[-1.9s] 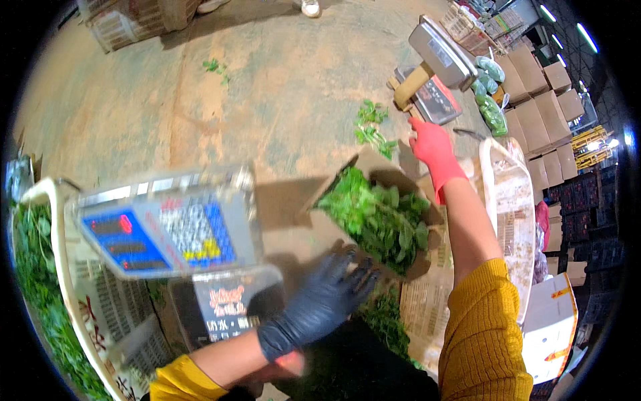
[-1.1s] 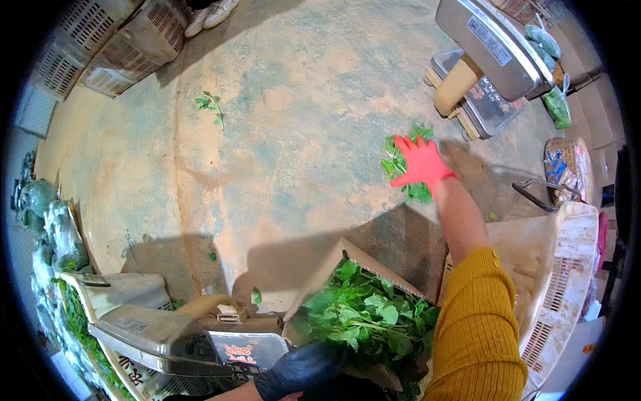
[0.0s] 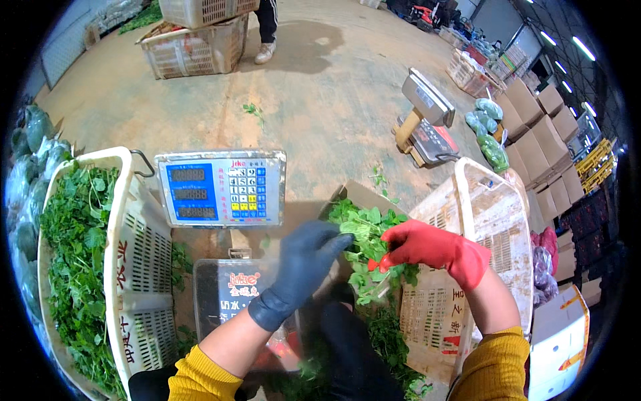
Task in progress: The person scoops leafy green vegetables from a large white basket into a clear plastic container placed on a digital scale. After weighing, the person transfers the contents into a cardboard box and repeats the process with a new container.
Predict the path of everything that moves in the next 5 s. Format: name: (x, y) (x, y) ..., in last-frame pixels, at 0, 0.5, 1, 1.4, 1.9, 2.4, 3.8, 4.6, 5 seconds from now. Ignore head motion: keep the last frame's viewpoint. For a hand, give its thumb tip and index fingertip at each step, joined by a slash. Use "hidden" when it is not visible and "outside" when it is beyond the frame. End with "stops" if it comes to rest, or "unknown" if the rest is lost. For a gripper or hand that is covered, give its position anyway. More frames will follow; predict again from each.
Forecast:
small bunch of leafy sprigs: (372, 253) (371, 231) hidden hidden hidden hidden hidden hidden hidden
brown cardboard box: (361, 226) (361, 226) (361, 226) (365, 242) (281, 152) (124, 219) stops
brown cardboard box: hidden hidden hidden hidden hidden hidden hidden (210, 361) (170, 398)
left hand: (343, 243)/(335, 226) (310, 321)/(309, 315) (323, 330)/(323, 313) (325, 323)/(313, 316) (287, 330)/(299, 316) (230, 374)/(226, 363) unknown
right hand: (388, 263)/(380, 254) (393, 229)/(392, 210) (368, 248)/(364, 239) (394, 276)/(395, 279) (310, 202)/(314, 202) (282, 254)/(287, 255) (352, 334)/(324, 292) (309, 317)/(310, 300) (371, 288)/(355, 267)

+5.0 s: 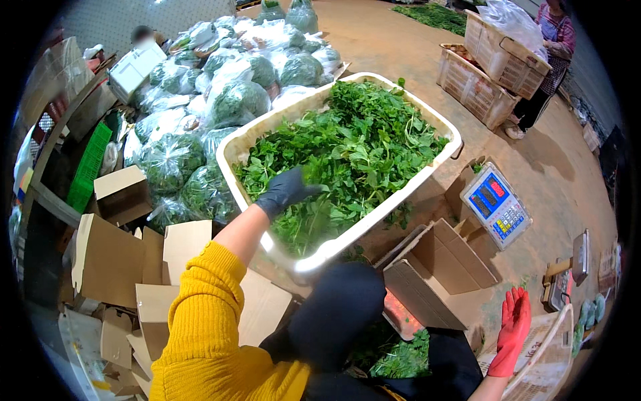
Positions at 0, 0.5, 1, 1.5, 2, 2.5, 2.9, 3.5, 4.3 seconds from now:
bunch of leafy greens: hidden (315, 206) (310, 196) (307, 190) (272, 127) (311, 137) (359, 150) (319, 165) (319, 164)
left hand: (326, 190)/(310, 174) (320, 228)/(313, 216) (298, 204)/(293, 176) (306, 216)/(302, 206) (258, 140)/(261, 135) unknown
right hand: (528, 298)/(522, 290) (518, 280)/(510, 276) (523, 286)/(516, 282) (518, 276)/(511, 273) (476, 241)/(464, 239) (396, 152)/(352, 154) (430, 131)/(393, 137) (378, 146)/(379, 132) (350, 147)/(359, 154)

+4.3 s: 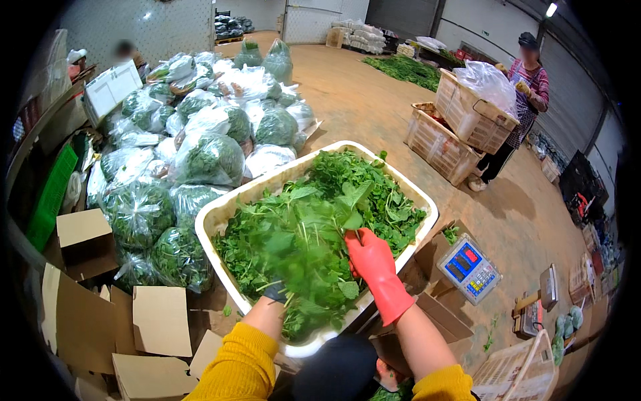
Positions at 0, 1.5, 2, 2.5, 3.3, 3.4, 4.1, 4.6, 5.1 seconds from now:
bunch of leafy greens: (312, 251) (296, 257) (304, 260) (361, 303) (436, 350) (422, 353) (412, 347) stops
bunch of leafy greens: hidden hidden hidden hidden hidden hidden hidden (260, 240) (274, 227)
right hand: (346, 236)/(351, 241) (336, 283)/(339, 277) (357, 253)/(355, 249) (442, 269)/(434, 276) (505, 336)/(500, 330) (503, 337)/(500, 331) (505, 339)/(499, 334) (487, 325)/(483, 321) (488, 326)/(483, 322)

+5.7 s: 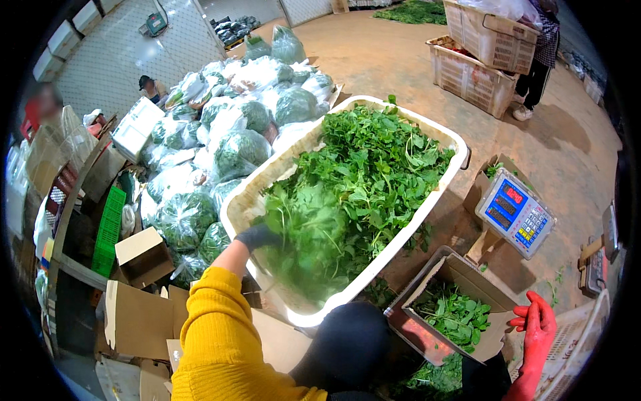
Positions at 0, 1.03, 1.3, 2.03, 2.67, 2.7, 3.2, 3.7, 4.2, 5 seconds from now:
bunch of leafy greens: (306, 226) (306, 231) (310, 243) (266, 180) (485, 212) (490, 238) (463, 319) (460, 309) stops
left hand: (276, 240)/(281, 237) (295, 246)/(287, 231) (337, 267)/(308, 230) (247, 186)/(248, 180) (423, 224)/(438, 205) (443, 243)/(461, 223) (443, 305)/(454, 294) (446, 303)/(461, 296) (296, 200)/(295, 200) (259, 252)/(259, 244)
right hand: (537, 304)/(533, 295) (524, 303)/(520, 295) (519, 304)/(516, 296) (528, 312)/(524, 302) (542, 316)/(538, 306) (544, 317)/(540, 307) (549, 322)/(546, 312) (506, 323)/(507, 314) (437, 319)/(446, 297) (467, 321)/(473, 304)

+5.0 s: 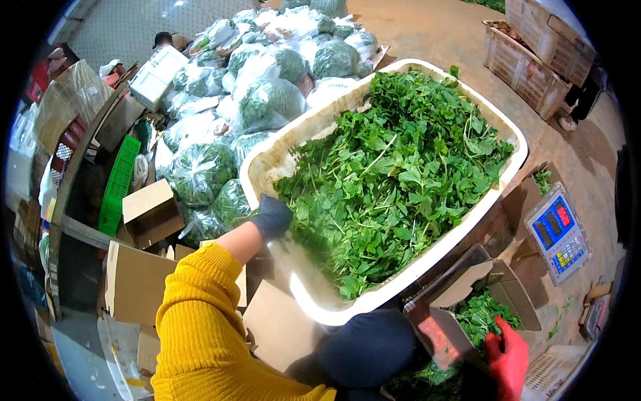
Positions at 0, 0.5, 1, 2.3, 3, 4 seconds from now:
left hand: (284, 221)/(285, 211) (349, 151)/(343, 144) (342, 205)/(353, 198) (351, 215)/(385, 190) (368, 255)/(378, 229) (344, 220)/(351, 199)
right hand: (492, 342)/(500, 324) (501, 345)/(505, 332) (493, 345)/(500, 330) (494, 348)/(500, 333) stops

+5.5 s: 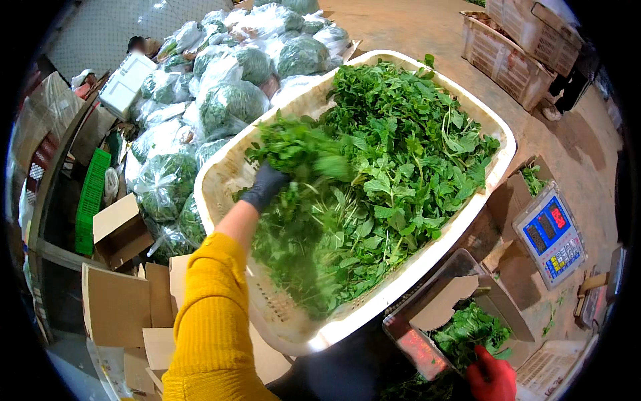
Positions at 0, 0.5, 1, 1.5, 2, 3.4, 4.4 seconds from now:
bunch of leafy greens: (298, 155) (323, 157) (279, 160) (212, 136) (559, 291) (495, 360) (473, 327)
left hand: (294, 170)/(288, 164) (337, 196)/(321, 188) (260, 173)/(266, 167) (190, 144)/(199, 126) (504, 275)/(523, 249) (456, 286)/(456, 274) (450, 357)/(458, 354)
right hand: (482, 370)/(483, 354) (477, 369)/(480, 351) (480, 382)/(487, 364) outside/(495, 382) outside/(515, 381) (508, 386)/(513, 368) (511, 400)/(527, 380)

